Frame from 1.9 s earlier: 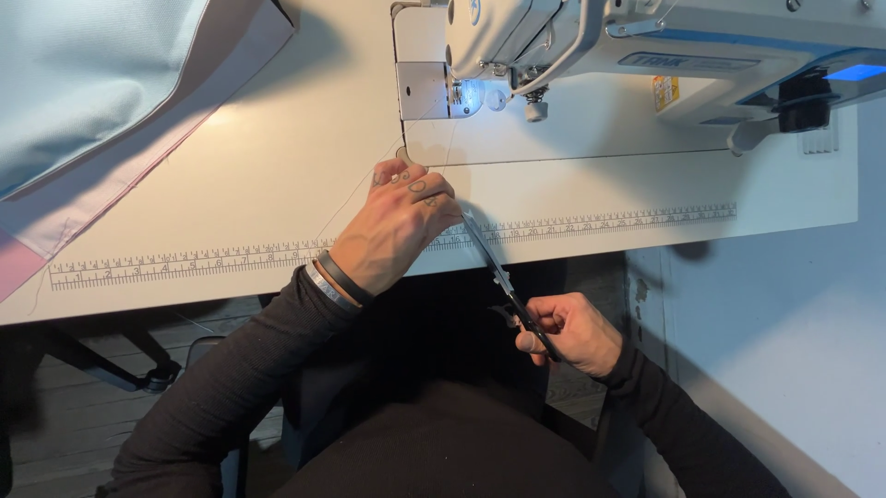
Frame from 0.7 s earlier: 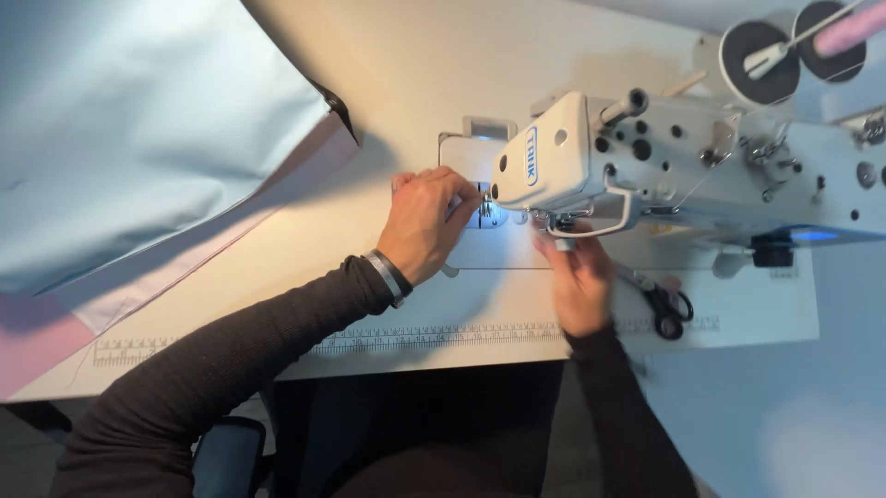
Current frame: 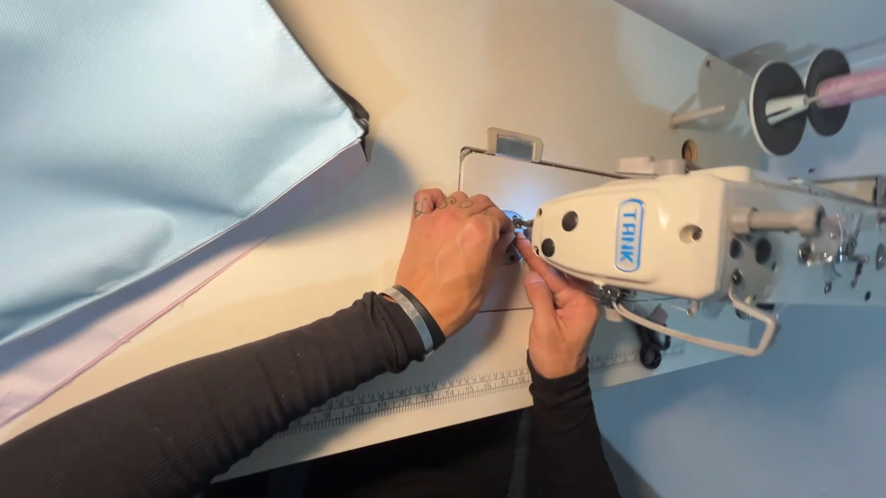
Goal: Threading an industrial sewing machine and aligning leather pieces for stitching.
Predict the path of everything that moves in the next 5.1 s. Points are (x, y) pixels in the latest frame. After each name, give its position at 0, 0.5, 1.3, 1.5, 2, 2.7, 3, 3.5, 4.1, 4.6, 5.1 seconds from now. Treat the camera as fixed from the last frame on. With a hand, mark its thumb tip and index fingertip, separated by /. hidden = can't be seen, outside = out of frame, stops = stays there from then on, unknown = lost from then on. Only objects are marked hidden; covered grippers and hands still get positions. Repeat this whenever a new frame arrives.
thin pink sewing thread: (514, 231) (504, 232) hidden hidden hidden hidden hidden (514, 290) (503, 257) hidden hidden
left hand: (501, 244)/(497, 245) (488, 247)/(482, 248) (475, 248)/(480, 244) (475, 248)/(481, 243) (476, 249)/(480, 243) (481, 251)/(482, 246) (490, 251)/(485, 251) (505, 294)/(493, 290) (493, 277)/(489, 270) (477, 237)/(481, 219) (466, 223)/(465, 218)
right hand: (529, 275)/(523, 243) (522, 278)/(521, 245) (518, 279)/(518, 246) (518, 279)/(518, 246) (519, 279)/(520, 246) (521, 280)/(521, 247) (528, 284)/(530, 257) (516, 294)/(533, 286) (517, 281)/(531, 277) (514, 273)/(535, 234) (513, 265)/(525, 237)

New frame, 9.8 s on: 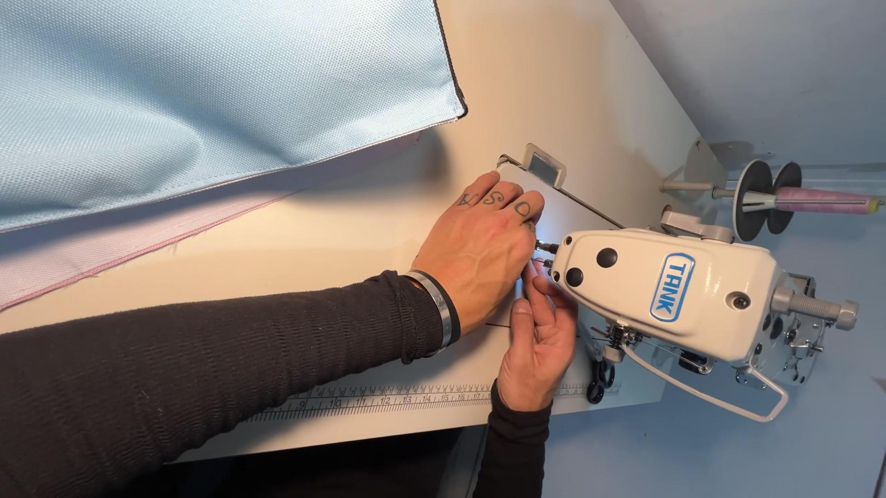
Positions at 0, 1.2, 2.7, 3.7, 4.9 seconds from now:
thin pink sewing thread: hidden hidden (524, 277) (516, 276) (598, 467)
left hand: (513, 253)/(509, 250) (515, 262)/(508, 255) (534, 276)/(532, 272) (528, 276)/(526, 274) (599, 484)/(631, 446)
right hand: (523, 305)/(539, 280) (519, 308)/(538, 282) (516, 285)/(517, 264) (507, 283)/(504, 264) (593, 479)/(607, 478)

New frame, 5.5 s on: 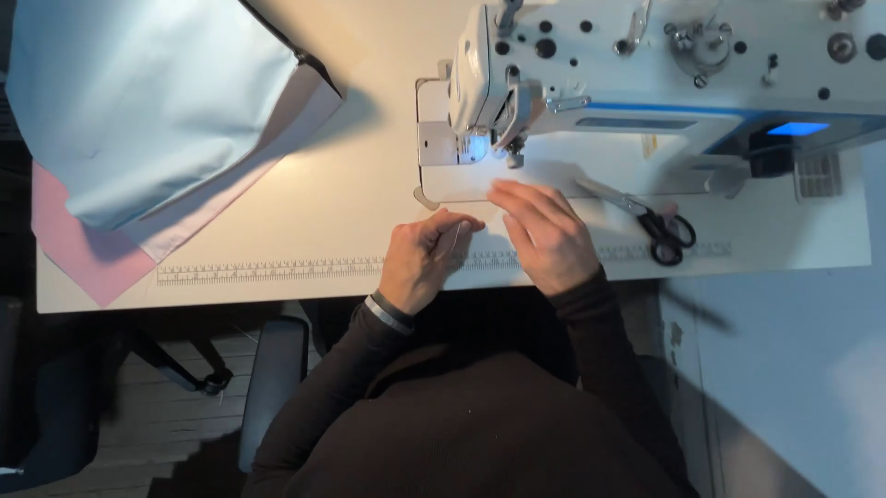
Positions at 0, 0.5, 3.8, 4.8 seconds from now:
light blue and pink leather piece: (159, 118) (159, 118) (159, 118) (75, 176)
thin pink sewing thread: (458, 232) (449, 213) hidden hidden
left hand: (465, 229)/(476, 228) (421, 233)/(433, 228) (93, 327)/(68, 279) (272, 223)/(227, 170)
right hand: (510, 219)/(498, 196) (485, 213)/(458, 175) (420, 405)/(421, 376) (385, 193)/(386, 175)

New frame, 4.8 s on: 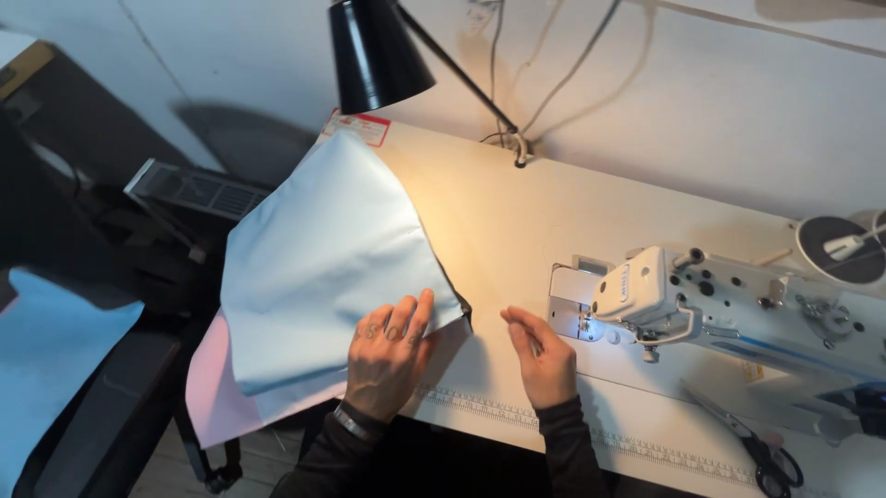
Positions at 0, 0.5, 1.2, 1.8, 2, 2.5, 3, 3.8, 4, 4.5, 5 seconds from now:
light blue and pink leather piece: (332, 277) (368, 280) (190, 343) (393, 349) (388, 353) (377, 359) (381, 375) (424, 441) (455, 485) outside outside
left hand: (435, 334)/(424, 291) (413, 240)/(411, 236) (210, 278)/(218, 269) (214, 284)/(233, 273) (241, 319)/(239, 305) (211, 361)/(191, 342) (479, 259)/(504, 239) (472, 282)/(480, 256) (444, 314)/(458, 290) outside outside/(428, 464)
right hand: (513, 327)/(512, 311) (519, 331)/(516, 308) (445, 282)/(461, 220) (511, 255)/(525, 257) (510, 257)/(521, 256) (536, 281)/(556, 265) (457, 281)/(486, 256) (471, 322)/(491, 299) (489, 345)/(507, 335) (508, 457)/(533, 459) (479, 452)/(479, 446)

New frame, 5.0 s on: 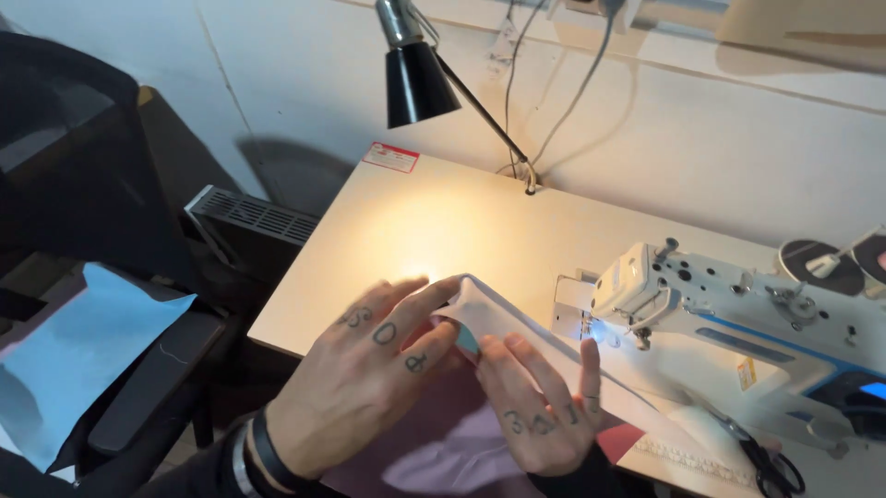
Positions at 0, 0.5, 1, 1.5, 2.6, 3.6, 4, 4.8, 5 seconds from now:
light blue and pink leather piece: (464, 408) (504, 374) (484, 387) (489, 371) (468, 360) (462, 362) (458, 360) (495, 357) (498, 363)
left hand: (428, 368)/(449, 324) (501, 390)/(512, 366) (483, 304)/(493, 295) (472, 275)/(474, 288) (482, 312)/(491, 284) (476, 291)/(481, 289) (468, 301)/(484, 279) (453, 296)/(447, 291) (450, 306)/(450, 297)
right hand: (486, 364)/(487, 352) (476, 400)/(503, 362) (535, 383)/(517, 353) (509, 415)/(519, 341) (496, 314)/(499, 301) (494, 310)/(516, 302) (494, 303)/(507, 290) (596, 368)/(598, 349) (597, 378)/(611, 363)

